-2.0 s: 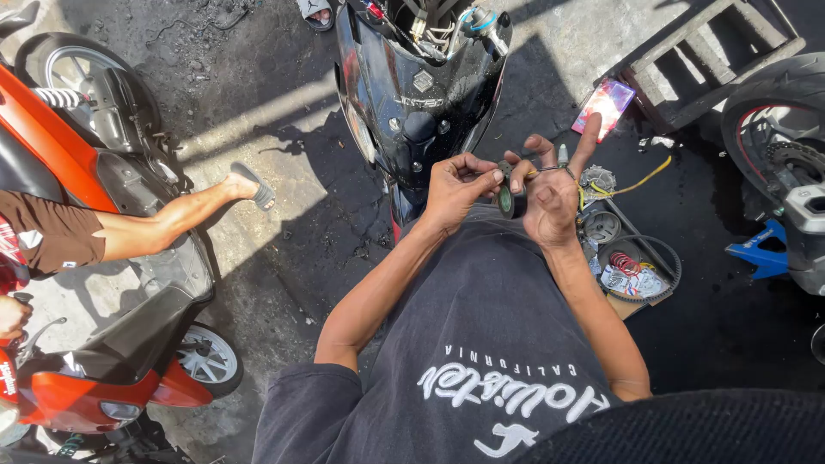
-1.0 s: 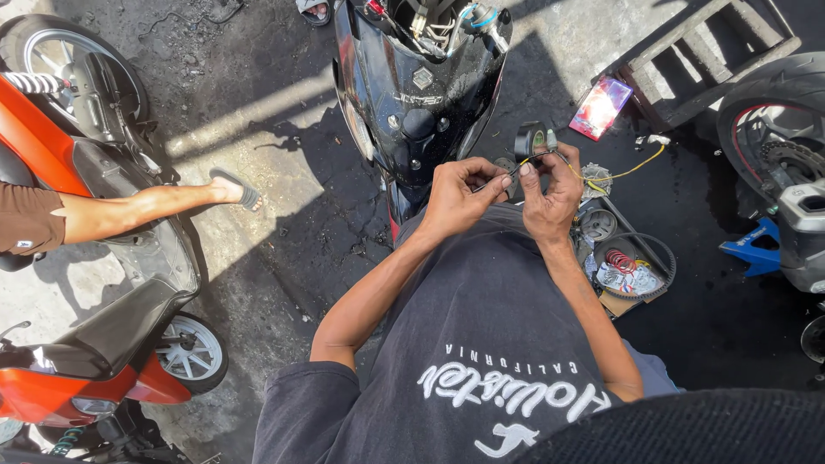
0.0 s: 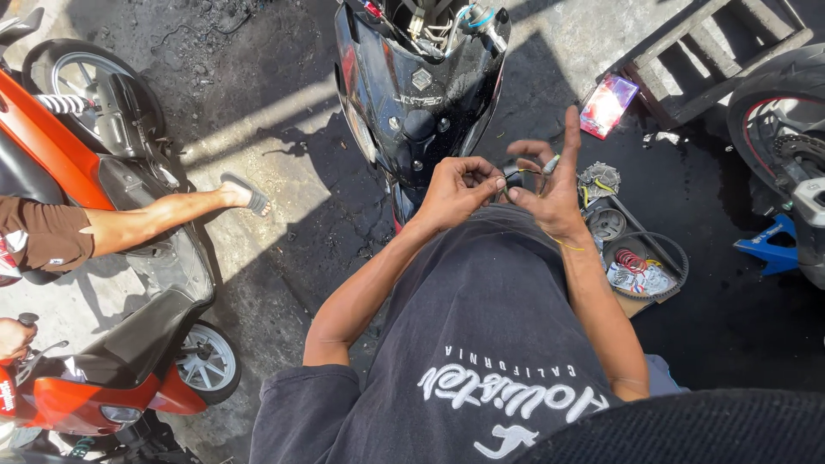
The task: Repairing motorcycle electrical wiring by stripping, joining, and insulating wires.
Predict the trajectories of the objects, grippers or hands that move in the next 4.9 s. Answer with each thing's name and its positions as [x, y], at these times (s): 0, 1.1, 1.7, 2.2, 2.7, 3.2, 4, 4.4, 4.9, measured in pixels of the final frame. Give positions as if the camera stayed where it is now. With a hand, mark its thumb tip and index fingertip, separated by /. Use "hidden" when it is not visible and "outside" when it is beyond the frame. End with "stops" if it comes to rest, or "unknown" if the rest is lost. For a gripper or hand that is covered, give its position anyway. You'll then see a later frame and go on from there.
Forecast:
black electrical tape roll with green core: [512, 178] [505, 163] hidden hidden [551, 30] outside hidden hidden hidden
yellow and black wire with white connector: [526, 171] [513, 145] [498, 164] [508, 159] [438, 145] [410, 160] [493, 152] [491, 191] [488, 197]
left hand: [502, 181]/[502, 181] [498, 165]/[497, 165] [496, 182]/[493, 170] [500, 162]/[500, 166] [461, 187]/[451, 189] [403, 183]/[404, 171] [484, 176]/[484, 158] [497, 204]/[502, 186] [489, 205]/[482, 200]
right hand: [503, 192]/[574, 113] [513, 170]/[529, 142] [498, 177]/[494, 171] [501, 179]/[508, 177] [537, 23]/[541, 1] outside [507, 167]/[494, 159] [500, 201]/[496, 191] [524, 201]/[510, 193]

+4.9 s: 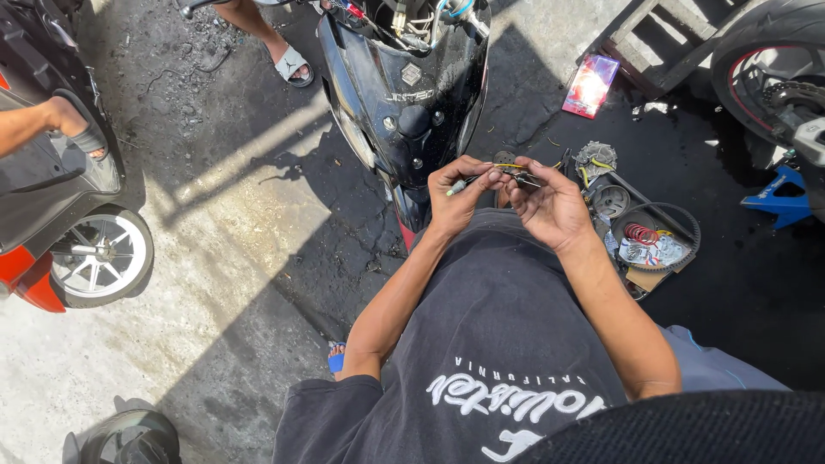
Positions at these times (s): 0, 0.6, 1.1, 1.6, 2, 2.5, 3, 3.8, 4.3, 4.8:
yellow and black wire with white connector: [498, 168] [514, 158] [478, 134] [463, 116] [440, 103] [374, 67] outside [405, 14] [389, 34] [390, 29]
left hand: [500, 174]/[492, 169] [495, 171]/[507, 144] [468, 135]/[470, 131] [461, 117]/[460, 115] [440, 108]/[446, 105] [364, 60]/[360, 89] outside/[388, 9] [393, 6]/[395, 11] [375, 16]/[378, 16] [378, 27]/[367, 26]
right hand: [534, 166]/[518, 161] [521, 143]/[511, 146] [500, 123]/[490, 122] [464, 96]/[464, 94] [444, 99]/[443, 92] outside/[391, 2] [397, 1]/[409, 14] [412, 11]/[417, 18] [401, 9]/[407, 16] [398, 2]/[401, 18]

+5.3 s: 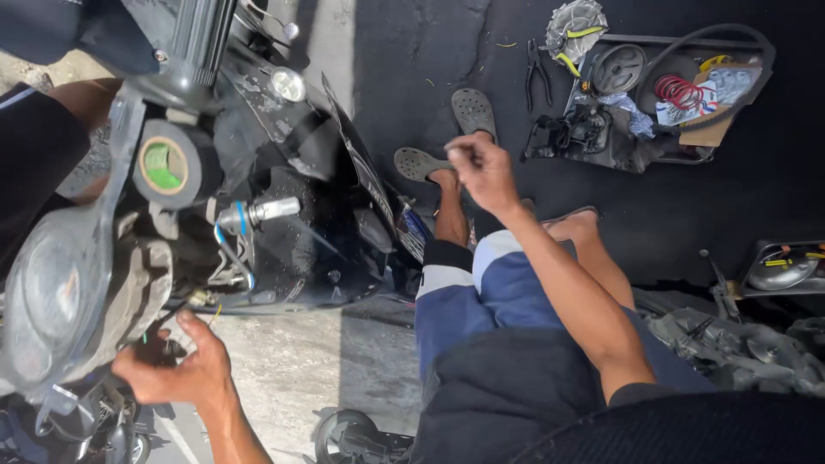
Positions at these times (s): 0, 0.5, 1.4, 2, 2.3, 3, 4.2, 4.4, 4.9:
yellow and black wire with white connector: [206, 313] [194, 325] [172, 346] hidden hidden [189, 303] hidden hidden hidden
yellow-handled pliers: [571, 45] [571, 45] [328, 333] [303, 255] [287, 284] [216, 365] [233, 314] [235, 312] [248, 319]
left hand: [170, 320]/[144, 338] [301, 217]/[283, 213] [173, 353]/[162, 346] [191, 307]/[187, 295] [197, 300]/[193, 295] [188, 297]/[190, 298] [190, 303]/[191, 305] [191, 302]/[189, 303] [205, 283]/[195, 276]
right hand: [453, 158]/[449, 156] [566, 68]/[573, 55] [364, 338]/[307, 304] [312, 265]/[281, 232] [289, 287]/[264, 271] [212, 357]/[208, 354] [220, 331]/[213, 271] [219, 327]/[213, 269] [224, 330]/[213, 279]

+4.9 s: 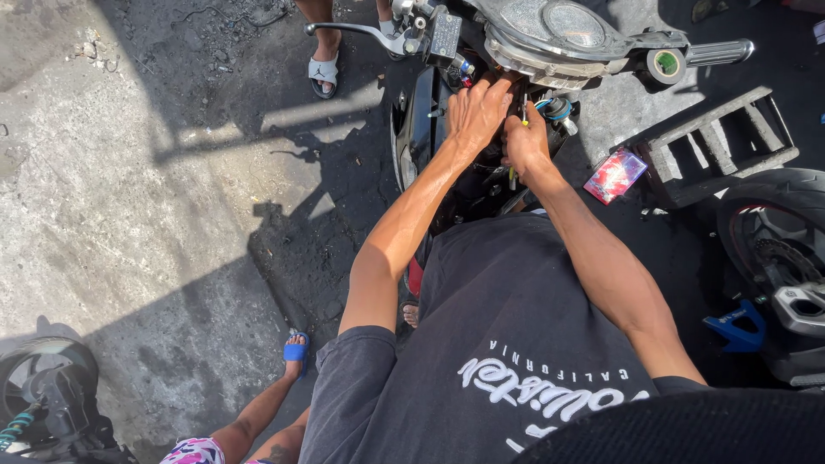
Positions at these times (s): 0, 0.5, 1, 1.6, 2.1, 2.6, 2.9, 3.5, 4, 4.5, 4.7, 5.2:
yellow and black wire with white connector: hidden hidden [487, 97] [470, 89] [468, 95] [484, 142] [496, 88] hidden hidden hidden hidden hidden
yellow-handled pliers: [521, 135] [517, 132] [576, 165] [525, 116] [526, 115] [529, 113] [542, 118] [551, 115] [555, 110] [555, 115] [550, 115] [562, 208]
left hand: [507, 96]/[504, 86] [505, 95]/[494, 100] [502, 98]/[493, 75] [491, 90]/[491, 86] [494, 90]/[493, 85] [496, 83]/[496, 92] [510, 95]/[509, 99] [506, 91]/[508, 96] [508, 93]/[493, 96] [510, 95]/[489, 95] [510, 92]/[492, 95] [509, 92]/[514, 100]
right hand: [510, 123]/[521, 99] [514, 131]/[520, 130] [560, 170]/[565, 156] [515, 123]/[507, 124] [511, 123]/[501, 117] [523, 123]/[514, 104] [540, 124]/[531, 106] [550, 126]/[535, 103] [562, 123]/[548, 121] [560, 127]/[543, 132] [558, 128]/[546, 129] [568, 211]/[543, 206]

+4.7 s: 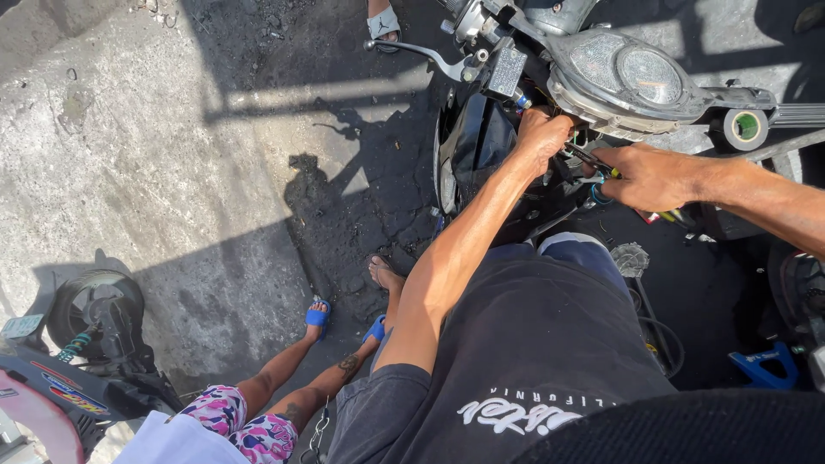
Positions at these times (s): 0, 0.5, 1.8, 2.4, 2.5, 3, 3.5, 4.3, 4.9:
yellow and black wire with white connector: hidden hidden [513, 153] [548, 161] [553, 162] [554, 176] [550, 165] [553, 167] [539, 147]
yellow-handled pliers: [603, 168] [599, 262] [576, 144] [593, 175] [593, 176] [594, 183] [588, 191] [596, 190] [580, 147]
left hand: [565, 127]/[545, 129] [564, 121]/[568, 129] [531, 162]/[533, 124] [545, 177]/[544, 142] [549, 178]/[546, 153] [561, 180]/[558, 166] [550, 174]/[548, 160] [552, 171]/[555, 160] [546, 151]/[548, 133]
right hand: [610, 185]/[596, 180] [604, 267]/[579, 254] [565, 137]/[561, 123] [561, 171]/[561, 155] [562, 172]/[564, 161] [570, 176]/[574, 168] [562, 156]/[568, 156] [560, 171]/[561, 158] [561, 131]/[565, 125]

